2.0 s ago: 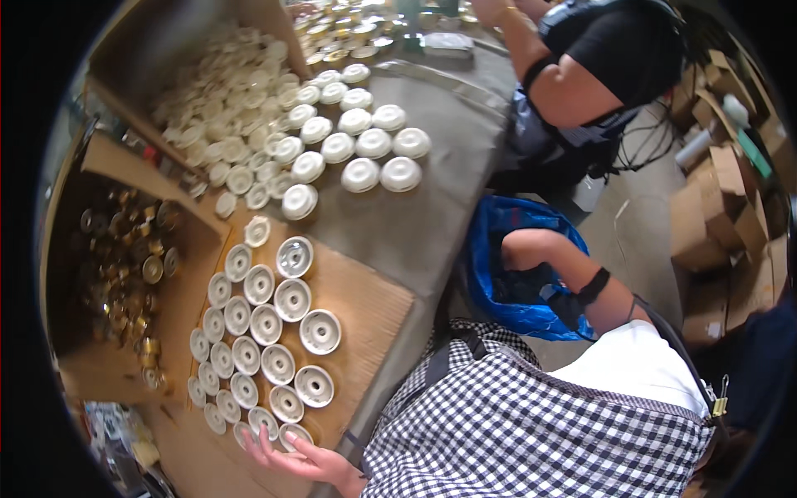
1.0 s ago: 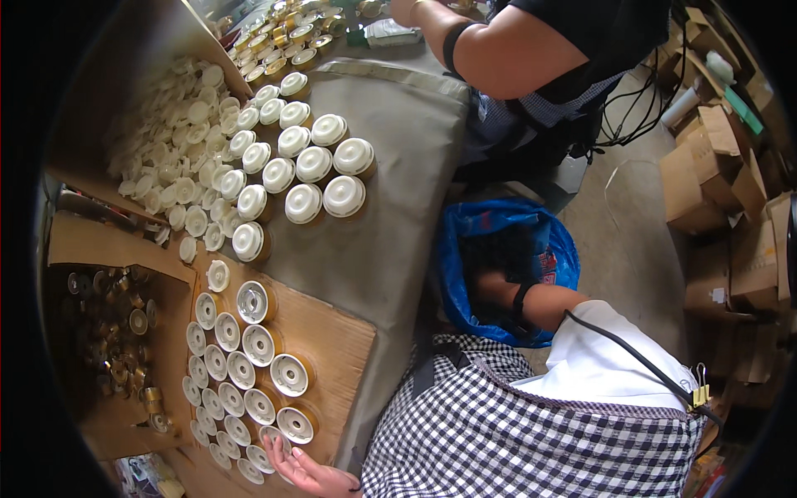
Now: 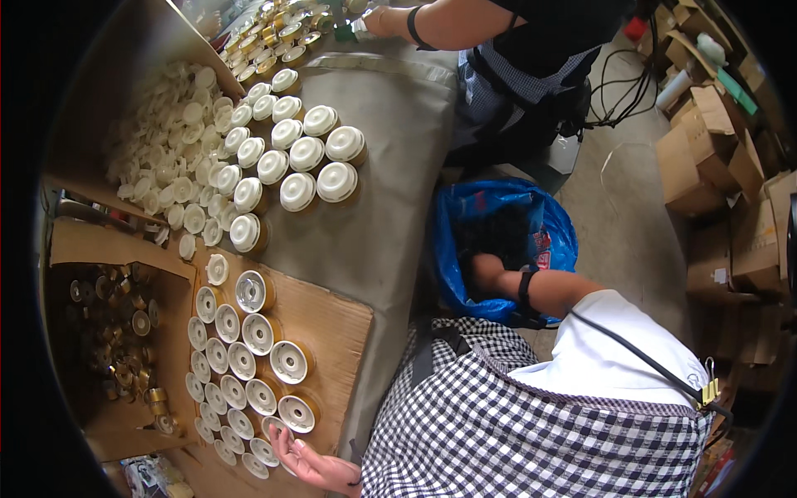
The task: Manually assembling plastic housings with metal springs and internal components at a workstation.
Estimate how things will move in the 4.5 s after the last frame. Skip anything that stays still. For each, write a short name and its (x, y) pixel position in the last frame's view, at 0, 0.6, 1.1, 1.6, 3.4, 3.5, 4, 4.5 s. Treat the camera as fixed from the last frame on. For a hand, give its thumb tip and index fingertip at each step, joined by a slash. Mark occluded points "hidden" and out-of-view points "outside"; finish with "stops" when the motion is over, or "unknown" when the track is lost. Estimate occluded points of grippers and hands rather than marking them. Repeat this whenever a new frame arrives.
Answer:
tangled bunch of metal springs: hidden hidden hidden (495, 235) (276, 264) (276, 264) (276, 264) (284, 261)
silver coil spring: hidden hidden hidden hidden (301, 318) (304, 320) (263, 327) (257, 337)
left hand: (294, 444)/(282, 428) (296, 453)/(285, 443) (307, 447)/(295, 436) (310, 423)/(306, 411) (301, 372)/(266, 368) (306, 367)/(272, 360) (309, 361)/(279, 357) (307, 371)/(279, 361)
right hand: (470, 277)/(473, 272) (491, 213)/(486, 199) (474, 171)/(464, 157) (495, 235)/(490, 218) (339, 323)/(308, 297) (322, 321)/(292, 300) (283, 326)/(256, 328) (300, 249)/(276, 220)

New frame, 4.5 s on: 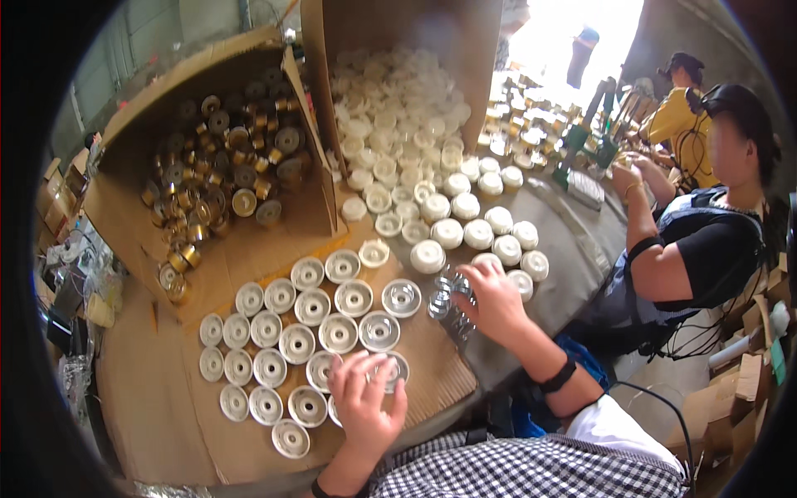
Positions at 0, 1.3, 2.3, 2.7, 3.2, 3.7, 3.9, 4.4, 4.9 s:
tangled bunch of metal springs: (450, 303) (452, 292) (452, 292) (452, 292) (452, 292) (452, 292) (449, 298) (458, 299) (476, 300)
small cluster of metal springs: hidden (425, 391) (326, 425) (327, 431) (277, 437) (305, 408) stops
silver coil spring: hidden hidden hidden hidden (333, 391) (326, 369) stops
left hand: (399, 386)/(392, 363) (436, 409)/(419, 373) (344, 437)/(310, 413) (342, 444)/(312, 416) (292, 443)/(258, 424) (318, 421)/(290, 398) (351, 404)/(333, 376) (451, 357)/(445, 309) (457, 359)/(448, 320)
right hand: (457, 303)/(461, 270) (443, 403)/(429, 366) (339, 435)/(323, 395) (348, 448)/(328, 414) (359, 412)/(337, 379) (377, 355)/(372, 328) (457, 315)/(451, 291) (465, 316)/(464, 306) (501, 286)/(495, 284)

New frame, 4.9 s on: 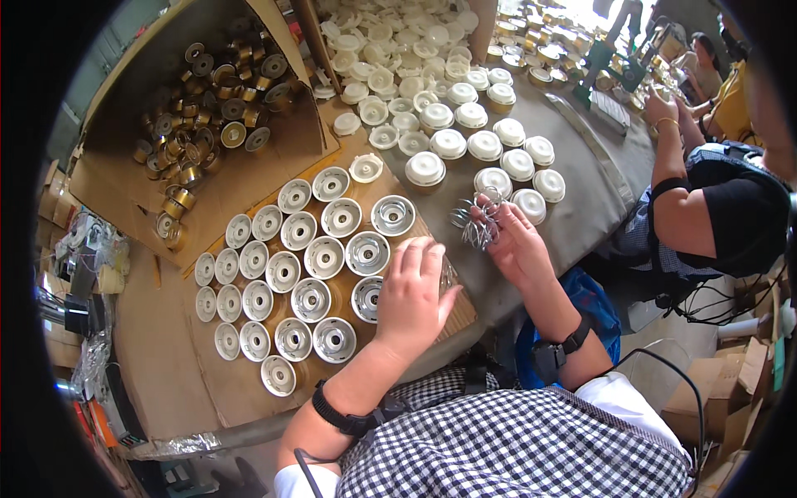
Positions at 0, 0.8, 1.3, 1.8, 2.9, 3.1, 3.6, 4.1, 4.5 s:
tangled bunch of metal springs: (477, 220) (410, 283) (392, 300) (365, 313) (365, 369) (348, 367) (296, 364) (317, 374) (277, 396)
silver coil spring: hidden hidden hidden hidden (392, 382) (332, 282) (325, 256) stops
left hand: (454, 288)/(442, 242) (416, 307)/(392, 275) (412, 317)/(384, 289) (324, 306)/(358, 289) (367, 338)/(378, 341) (351, 363)/(362, 354) (303, 364)/(303, 341) (347, 389)/(331, 359) (313, 422)/(281, 375)
right hand: (506, 206)/(499, 204) (446, 266)/(420, 240) (415, 299)/(396, 255) (417, 290)/(394, 254) (397, 371)/(357, 370) (351, 306)/(325, 273) (329, 258)/(324, 244) (337, 381)/(307, 352) (315, 409)/(279, 382)

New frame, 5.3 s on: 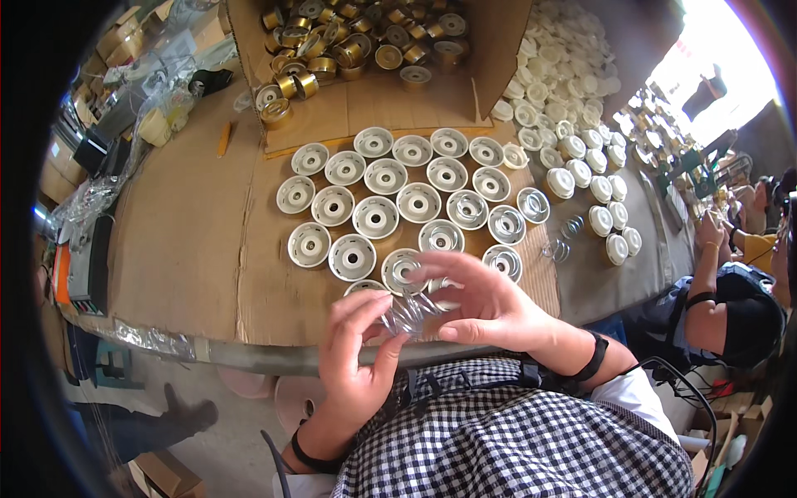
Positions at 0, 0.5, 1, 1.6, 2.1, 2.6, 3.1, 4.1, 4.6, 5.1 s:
tangled bunch of metal springs: (407, 314) (404, 316) (372, 306) (367, 296) (366, 300) (366, 300) (366, 300) (366, 300) (366, 300) hidden
silver coil spring: hidden hidden (432, 314) (351, 252) (353, 252) (353, 252) (353, 252) hidden hidden hidden
silver coil spring: (555, 250) (555, 250) (555, 250) (555, 250) (560, 258) (565, 266) (541, 294) (422, 199) (423, 200) hidden
left hand: (405, 331)/(388, 294) (396, 327)/(371, 284) (350, 313)/(363, 293) (395, 315)/(371, 287) (375, 312)/(349, 281) (514, 322)/(519, 267) (507, 294)/(519, 286) (367, 209)/(367, 204) (362, 212)/(362, 201) (451, 243)/(446, 187)
right hand: (443, 331)/(418, 260) (437, 346)/(414, 306) (454, 323)/(434, 302) (360, 268)/(344, 238) (491, 223)/(492, 191) (548, 278)/(547, 256) (528, 304)/(527, 285) (426, 214)/(417, 205) (435, 215)/(425, 200) (573, 356)/(573, 354)

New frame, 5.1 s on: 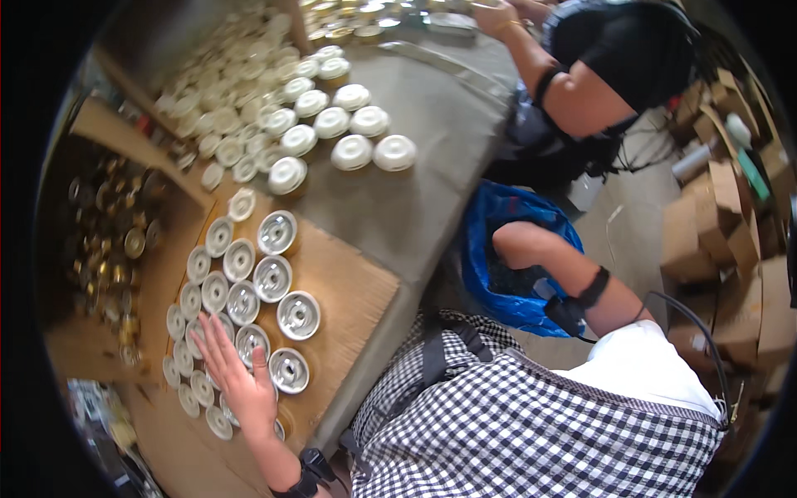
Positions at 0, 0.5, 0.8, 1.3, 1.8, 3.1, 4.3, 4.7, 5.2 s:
tangled bunch of metal springs: hidden hidden hidden (510, 263) (380, 255) (355, 223) (300, 272) stops
silver coil spring: hidden hidden hidden hidden hidden hidden (251, 258) (270, 271) (262, 272)
interlocked metal springs: hidden hidden hidden hidden hidden hidden (228, 341) (209, 348) (197, 332)
left hand: (258, 345)/(215, 316) (259, 350)/(223, 320) (256, 351)/(226, 322) (256, 340)/(231, 316) (272, 334)/(242, 311) (357, 298)/(346, 268) (206, 335)/(230, 325) (188, 345)/(207, 328) (213, 344)/(224, 322)
right hand: (506, 262)/(506, 259) (475, 301)/(477, 273) (476, 293)/(482, 275) (528, 272)/(513, 257) (389, 275)/(364, 249) (378, 229)/(368, 196) (241, 284)/(198, 265) (261, 286)/(239, 271) (206, 332)/(198, 304)

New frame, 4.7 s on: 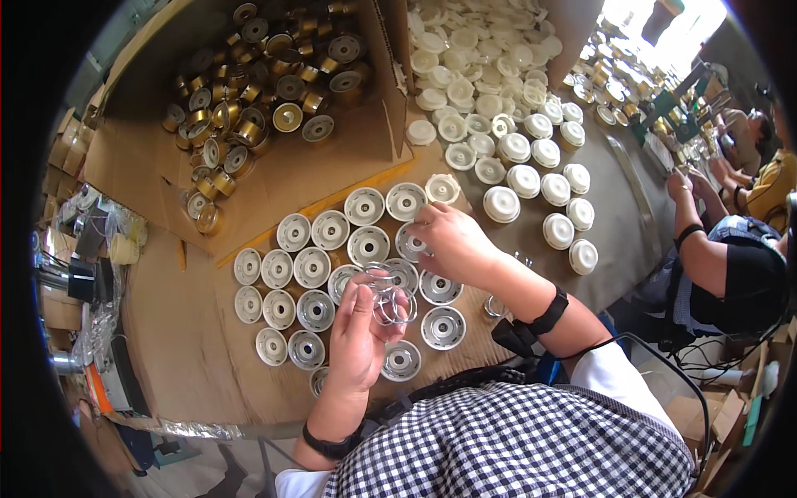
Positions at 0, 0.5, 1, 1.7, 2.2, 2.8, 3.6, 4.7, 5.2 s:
tangled bunch of metal springs: (501, 296) (501, 296) (501, 296) (501, 296) (507, 279) (482, 312) (344, 329) (325, 261) (373, 238)
interlocked metal springs: (391, 303) (395, 285) (358, 246) (366, 248) (371, 249) (371, 249) hidden hidden hidden
silver coil spring: hidden hidden hidden hidden hidden (508, 270) (376, 200) hidden (410, 196)
left hand: (357, 284)/(379, 276) (399, 302)/(404, 282) (364, 250)/(357, 231) (410, 260)/(401, 229) (487, 318)/(503, 285) (481, 328)/(480, 307) (356, 341)/(348, 323) (337, 270)/(324, 247) (366, 261)/(351, 215)
right hand: (426, 260)/(411, 235) (407, 291)/(395, 255) (408, 217)/(399, 189) (533, 282)/(521, 244) (506, 287)/(504, 264) (523, 250)/(506, 264) (370, 213)/(361, 183) (356, 237)/(346, 202) (589, 357)/(590, 362)

